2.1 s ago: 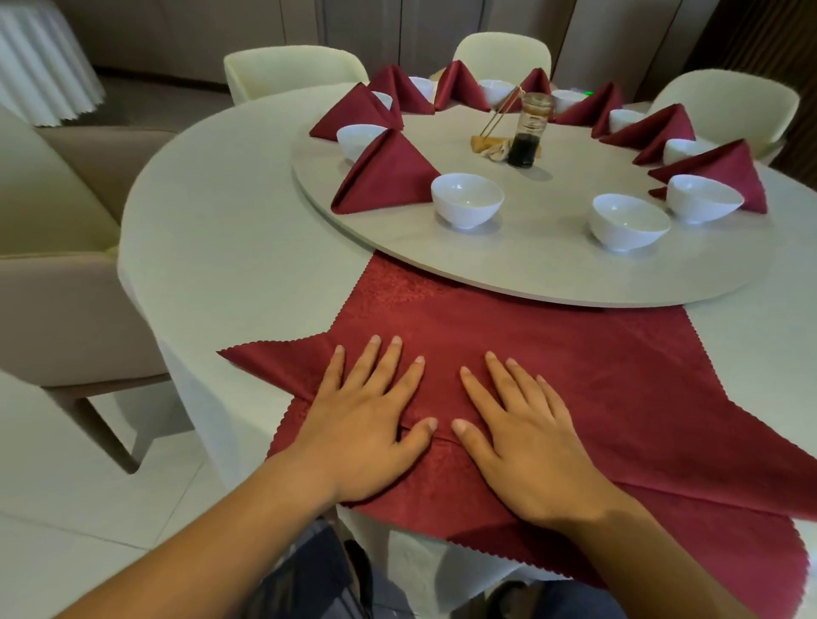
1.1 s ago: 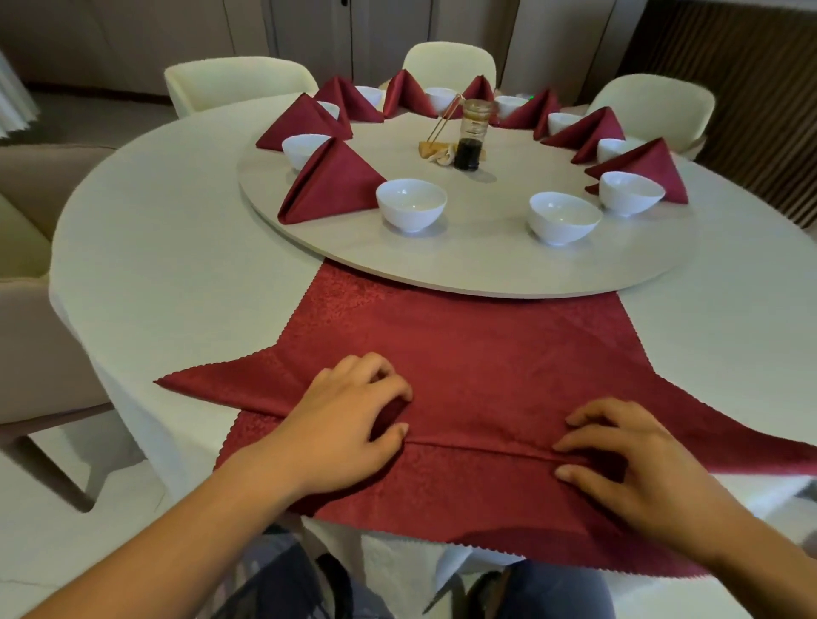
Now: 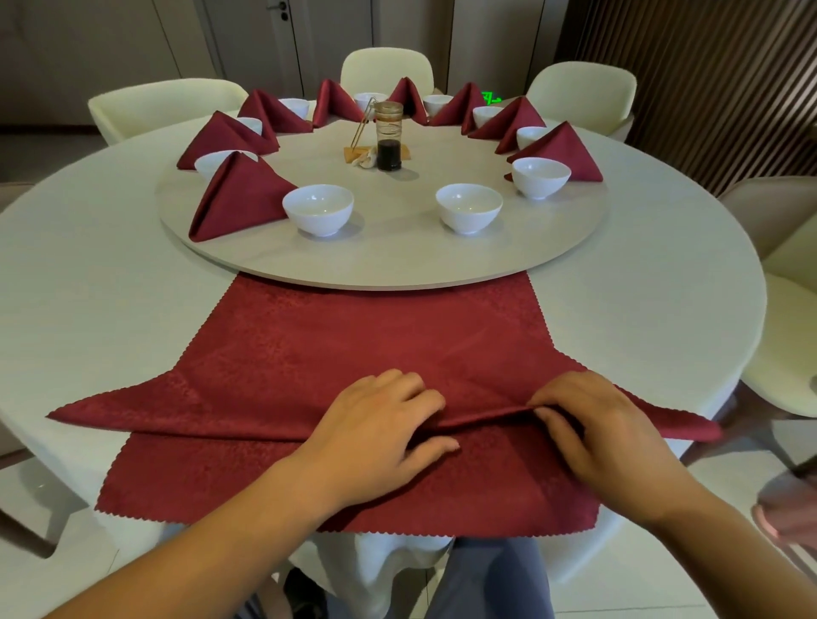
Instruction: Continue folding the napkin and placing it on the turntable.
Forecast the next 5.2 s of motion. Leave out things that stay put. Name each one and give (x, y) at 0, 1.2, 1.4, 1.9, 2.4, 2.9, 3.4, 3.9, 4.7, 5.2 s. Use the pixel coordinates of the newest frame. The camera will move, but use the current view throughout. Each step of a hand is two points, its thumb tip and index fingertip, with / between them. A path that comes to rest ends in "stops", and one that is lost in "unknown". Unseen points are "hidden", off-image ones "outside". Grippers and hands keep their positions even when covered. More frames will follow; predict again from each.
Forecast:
dark red cloth napkin: (389, 376) (371, 410) (369, 408) (353, 408) (358, 410) (355, 409) (355, 409) (342, 407) (360, 393) (368, 388)
left hand: (453, 430)/(435, 416) (385, 484)/(406, 408) (385, 499)/(423, 431) (415, 465)/(429, 394) (418, 479)/(421, 392) (419, 478)/(419, 391) (419, 479)/(419, 388) (361, 560)/(388, 495) (460, 473)/(466, 436) (404, 468)/(423, 458)
right hand: (543, 408)/(530, 411) (457, 306)/(476, 315) (445, 310)/(448, 302) (440, 324)/(445, 310) (479, 454)/(487, 404) (413, 369)/(407, 332) (449, 340)/(439, 308) (419, 507)/(412, 491) (503, 399)/(490, 396) (446, 474)/(456, 452)

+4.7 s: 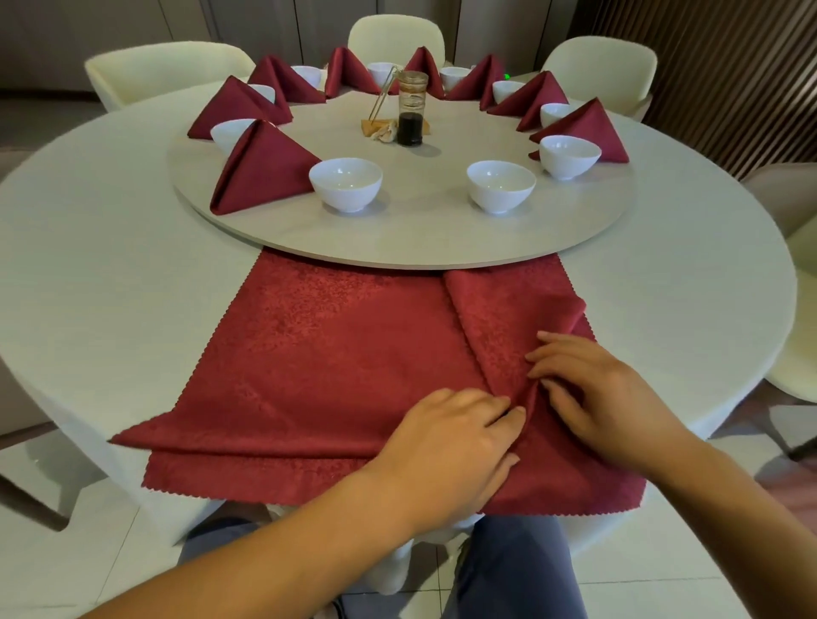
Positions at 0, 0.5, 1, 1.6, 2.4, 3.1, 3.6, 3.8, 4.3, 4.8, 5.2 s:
dark red cloth napkin: (402, 373) (415, 369) (464, 365) (473, 366) (502, 341) (501, 344) (478, 347) (452, 363) (445, 364) (454, 362) (455, 361)
left hand: (513, 454)/(514, 418) (457, 448)/(473, 439) (441, 436)/(464, 426) (345, 374)/(346, 367) (441, 291)/(423, 271) (441, 312)/(409, 321) (400, 372)/(403, 362) (380, 392)/(379, 392) (386, 403)/(377, 372) (514, 442)/(519, 383) (520, 440)/(519, 378)
right hand: (548, 382)/(534, 378) (499, 454)/(505, 433) (572, 428)/(571, 433) (588, 424)/(592, 436) (551, 408)/(587, 428) (553, 422)/(578, 429) (541, 409)/(570, 426) (513, 427)/(539, 434) (523, 425)/(509, 427) (547, 452)/(559, 445) (529, 426)/(559, 435)

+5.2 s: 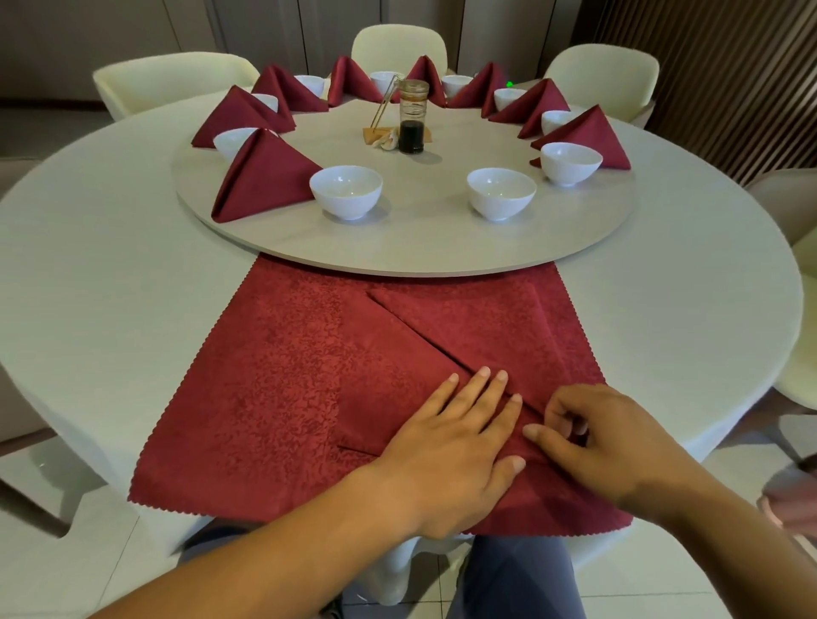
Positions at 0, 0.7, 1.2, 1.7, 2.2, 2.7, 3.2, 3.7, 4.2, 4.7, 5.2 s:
dark red cloth napkin: (453, 370) (452, 376) (456, 372) (459, 371) (473, 369) (474, 354) (431, 326) (431, 401) (428, 386) (425, 383) (417, 383)
left hand: (519, 451)/(518, 387) (390, 428)/(390, 360) (501, 456)/(517, 407) (510, 458)/(523, 399) (501, 398)/(527, 385) (445, 335)/(476, 335) (381, 223)/(416, 222) (375, 343)/(373, 317) (375, 314)/(373, 287) (345, 318)/(364, 299) (368, 492)/(404, 430)
right hand: (528, 436)/(559, 446) (526, 438)/(555, 447) (541, 437)/(522, 428) (547, 459)/(549, 455) (566, 469)/(555, 400) (540, 346)/(528, 343) (521, 284)/(502, 295) (473, 329)/(477, 344) (470, 320)/(482, 319) (471, 319)/(487, 307) (468, 480)/(460, 451)

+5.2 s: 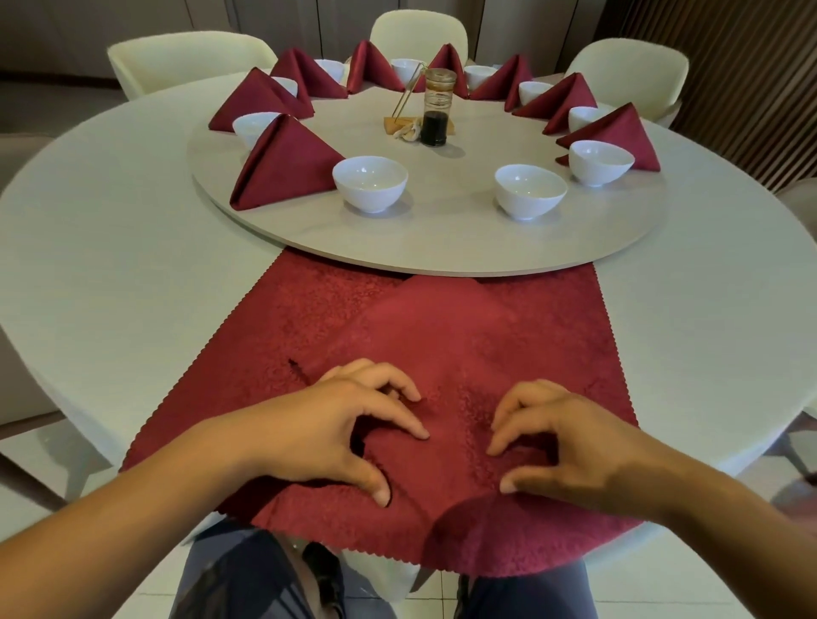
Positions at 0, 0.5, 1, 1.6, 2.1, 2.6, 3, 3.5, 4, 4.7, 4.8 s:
dark red cloth napkin: (447, 389) (445, 391) (443, 371) (445, 365) (444, 357) (443, 359) (444, 352) (442, 356) (442, 355) (449, 437) (445, 427)
left hand: (395, 502)/(432, 438) (413, 478)/(425, 451) (413, 422)/(414, 416) (386, 460)/(404, 421) (394, 359)/(373, 358) (392, 404)/(405, 399) (395, 338)/(367, 354) (397, 335)/(394, 381) (411, 386)/(405, 335) (432, 399)/(381, 421) (427, 370)/(386, 392)
right hand: (499, 494)/(490, 463) (487, 465)/(489, 464) (490, 401)/(500, 406) (498, 410)/(477, 404) (491, 397)/(512, 383) (490, 399)/(480, 399) (490, 399)/(480, 399) (487, 399)/(472, 399) (483, 407)/(471, 399) (499, 443)/(480, 443) (487, 411)/(470, 407)

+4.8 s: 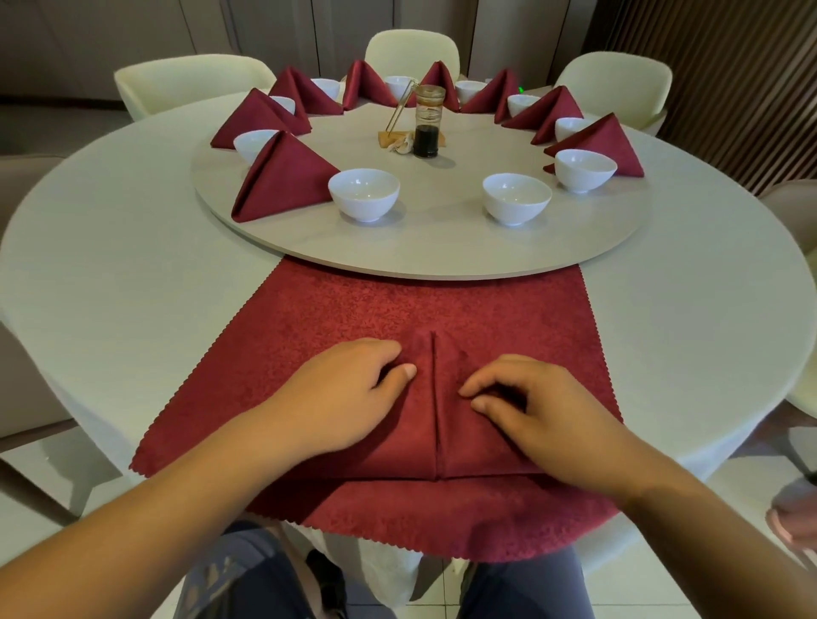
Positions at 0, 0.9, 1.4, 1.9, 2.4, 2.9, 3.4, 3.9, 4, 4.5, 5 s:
dark red cloth napkin: (434, 419) (429, 395) (428, 394) (428, 399) (428, 398) (428, 395) (425, 397) (429, 394) (429, 393) (436, 389) (461, 396)
left hand: (416, 366)/(378, 386) (420, 348)/(406, 356) (442, 426)/(447, 368) (444, 422)/(440, 363) (443, 422)/(439, 361) (416, 463)/(415, 428) (375, 459)/(346, 389) (438, 462)/(447, 412) (454, 459)/(457, 407) (468, 443)/(459, 410) (458, 418)/(439, 428)
right hand: (473, 403)/(457, 399) (455, 363)/(439, 354) (465, 358)/(456, 336) (502, 463)/(507, 406) (540, 437)/(539, 399) (437, 438)/(426, 413) (434, 444)/(424, 436) (483, 446)/(477, 434) (503, 447)/(507, 437) (538, 403)/(539, 408) (515, 436)/(516, 391)

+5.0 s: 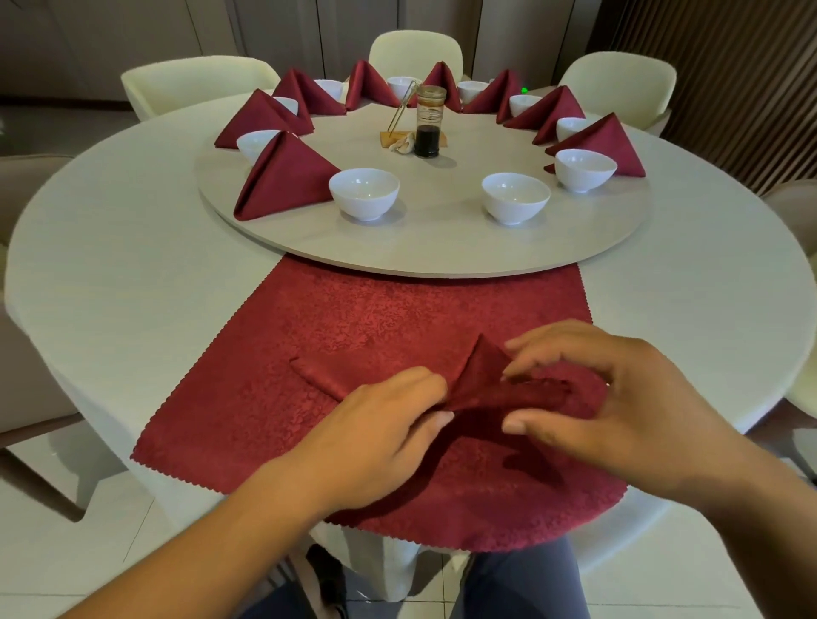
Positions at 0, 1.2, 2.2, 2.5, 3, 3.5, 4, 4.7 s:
dark red cloth napkin: (453, 389) (416, 401) (421, 405) (420, 404) (427, 406) (412, 406) (408, 390) (444, 381)
left hand: (451, 412)/(432, 421) (380, 386)/(356, 300) (397, 396)/(388, 337) (397, 395)/(390, 332) (397, 399)/(389, 334) (418, 477)/(440, 405) (422, 398)/(433, 393) (433, 323)/(439, 286)
right hand: (503, 427)/(505, 384) (452, 380)/(461, 386) (448, 380)/(456, 371) (409, 425)/(405, 364) (496, 437)/(503, 373) (452, 445)/(442, 386) (446, 427)/(444, 407) (441, 361)/(460, 359)

